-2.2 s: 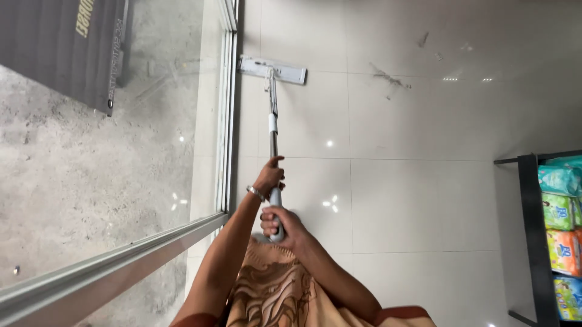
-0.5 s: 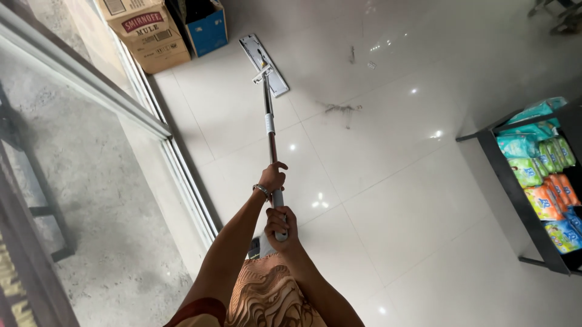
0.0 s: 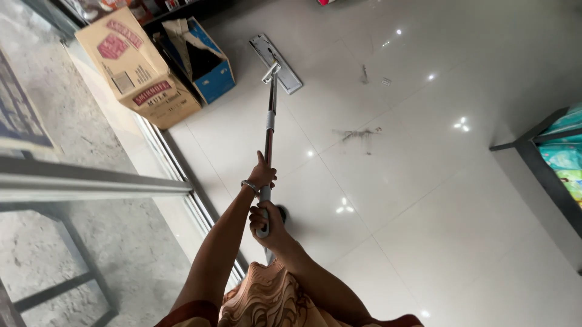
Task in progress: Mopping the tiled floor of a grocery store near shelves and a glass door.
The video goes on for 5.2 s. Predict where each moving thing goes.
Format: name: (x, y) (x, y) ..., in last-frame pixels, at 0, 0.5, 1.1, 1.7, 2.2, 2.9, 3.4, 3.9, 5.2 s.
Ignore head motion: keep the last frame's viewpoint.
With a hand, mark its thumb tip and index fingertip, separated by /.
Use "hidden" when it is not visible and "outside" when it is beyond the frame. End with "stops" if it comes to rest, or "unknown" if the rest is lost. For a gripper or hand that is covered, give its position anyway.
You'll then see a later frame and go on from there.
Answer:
gray flat mop with metal pole: (271, 121) (243, 74) (234, 67) (268, 115) (274, 115) (271, 112) (257, 92) (228, 54) outside
left hand: (272, 171)/(257, 152) (238, 129)/(233, 116) (247, 130)/(239, 118) (295, 178)/(282, 168) (298, 175)/(286, 165) (296, 167)/(283, 154) (278, 147)/(267, 136) (237, 107)/(227, 101) (240, 61)/(236, 45)
right hand: (260, 204)/(264, 210) (205, 150)/(213, 155) (220, 149)/(222, 153) (290, 221)/(283, 221) (288, 208)/(285, 204) (291, 206)/(291, 203) (267, 181)/(268, 178) (213, 127)/(218, 131) (214, 55)/(213, 59)

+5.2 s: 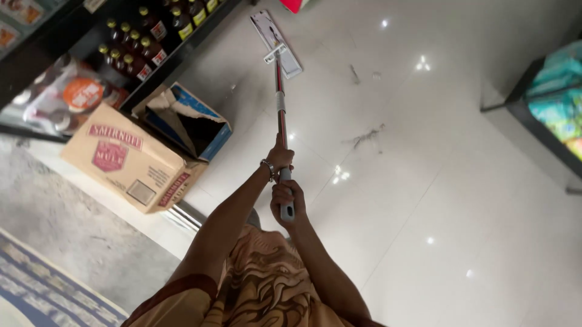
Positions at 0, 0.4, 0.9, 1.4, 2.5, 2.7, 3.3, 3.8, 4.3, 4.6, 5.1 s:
gray flat mop with metal pole: (280, 102) (276, 87) (284, 93) (304, 83) outside outside outside outside outside outside outside
left hand: (290, 156)/(273, 134) (283, 143)/(278, 124) (281, 146)/(277, 124) (297, 138)/(295, 117) (347, 24)/(340, 12) (349, 11)/outside outside outside (267, 34)/(263, 30) (253, 29)/(250, 27) outside
right hand: (285, 181)/(288, 187) (276, 165)/(276, 170) (269, 167)/(269, 173) (285, 156)/(285, 157) (333, 20)/(332, 21) outside outside outside outside outside outside

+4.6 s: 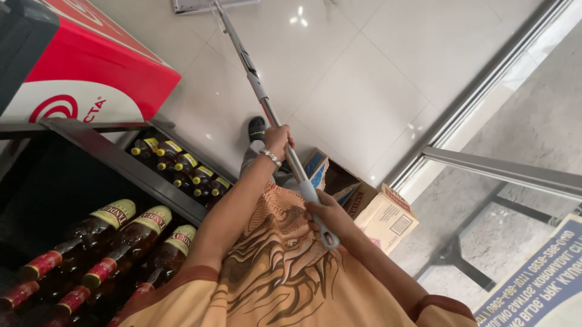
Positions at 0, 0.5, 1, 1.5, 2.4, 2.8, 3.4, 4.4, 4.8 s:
gray flat mop with metal pole: (258, 89) (266, 106) (262, 81) (268, 93) (260, 46) outside outside (346, 130) (356, 117)
left hand: (288, 127)/(288, 131) (284, 135)/(282, 141) (285, 114)/(284, 118) (293, 130)/(288, 135) (286, 89)/(283, 93) (277, 25)/(275, 31) (281, 25)/(277, 33) (345, 173)/(341, 176) (354, 162)/(349, 167)
right hand: (307, 206)/(306, 194) (295, 241)/(285, 220) (295, 201)/(283, 185) (299, 224)/(298, 192) (290, 160)/(287, 143) (280, 72)/(278, 61) (273, 78)/(267, 72) (332, 252)/(321, 235) (345, 240)/(334, 221)

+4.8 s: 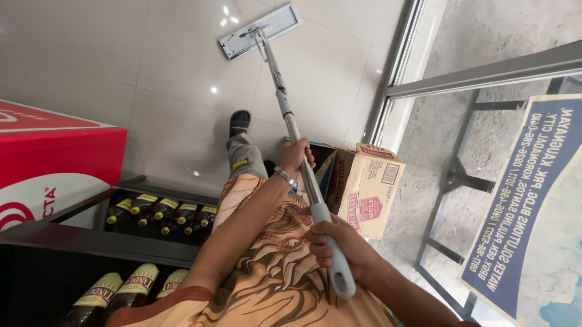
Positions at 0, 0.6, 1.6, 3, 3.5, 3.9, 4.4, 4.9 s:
gray flat mop with metal pole: (284, 103) (314, 49) outside outside outside outside outside outside
left hand: (309, 143)/(306, 150) (348, 62)/(344, 76) outside outside outside outside outside outside
right hand: (315, 227)/(301, 212) (497, 143)/(426, 104) outside unknown

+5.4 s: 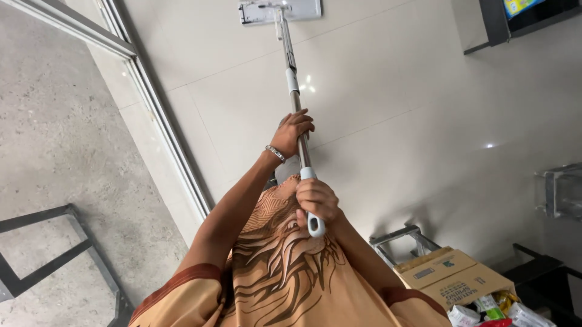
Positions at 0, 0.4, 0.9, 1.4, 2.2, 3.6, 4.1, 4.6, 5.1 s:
gray flat mop with metal pole: (292, 82) (301, 31) outside outside (205, 67) outside outside outside outside
left hand: (305, 134)/(312, 130) (314, 101)/(314, 100) outside (292, 33)/(292, 42) (235, 141)/(234, 142) (97, 23)/(101, 13) outside outside outside
right hand: (299, 206)/(306, 204) (326, 136)/(324, 136) outside outside/(283, 5) (220, 128)/(225, 129) (107, 6)/(131, 3) outside outside outside

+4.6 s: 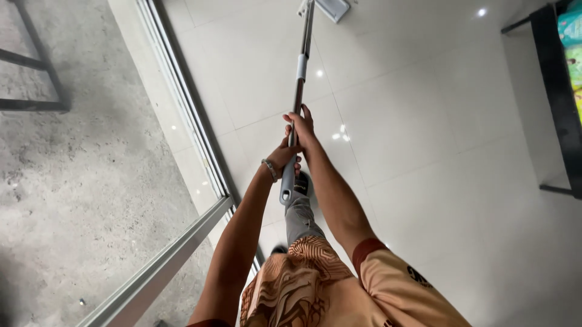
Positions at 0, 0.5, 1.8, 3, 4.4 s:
gray flat mop with metal pole: (302, 68) (312, 140) (358, 246) (428, 74) (358, 33)
left hand: (301, 151)/(297, 139) (301, 219)/(298, 212) (350, 273)/(337, 258) (407, 116)/(402, 118) (343, 95)/(335, 73)
right hand: (290, 114)/(299, 104) (302, 194)/(316, 178) outside (402, 156)/(401, 148) (324, 124)/(325, 131)

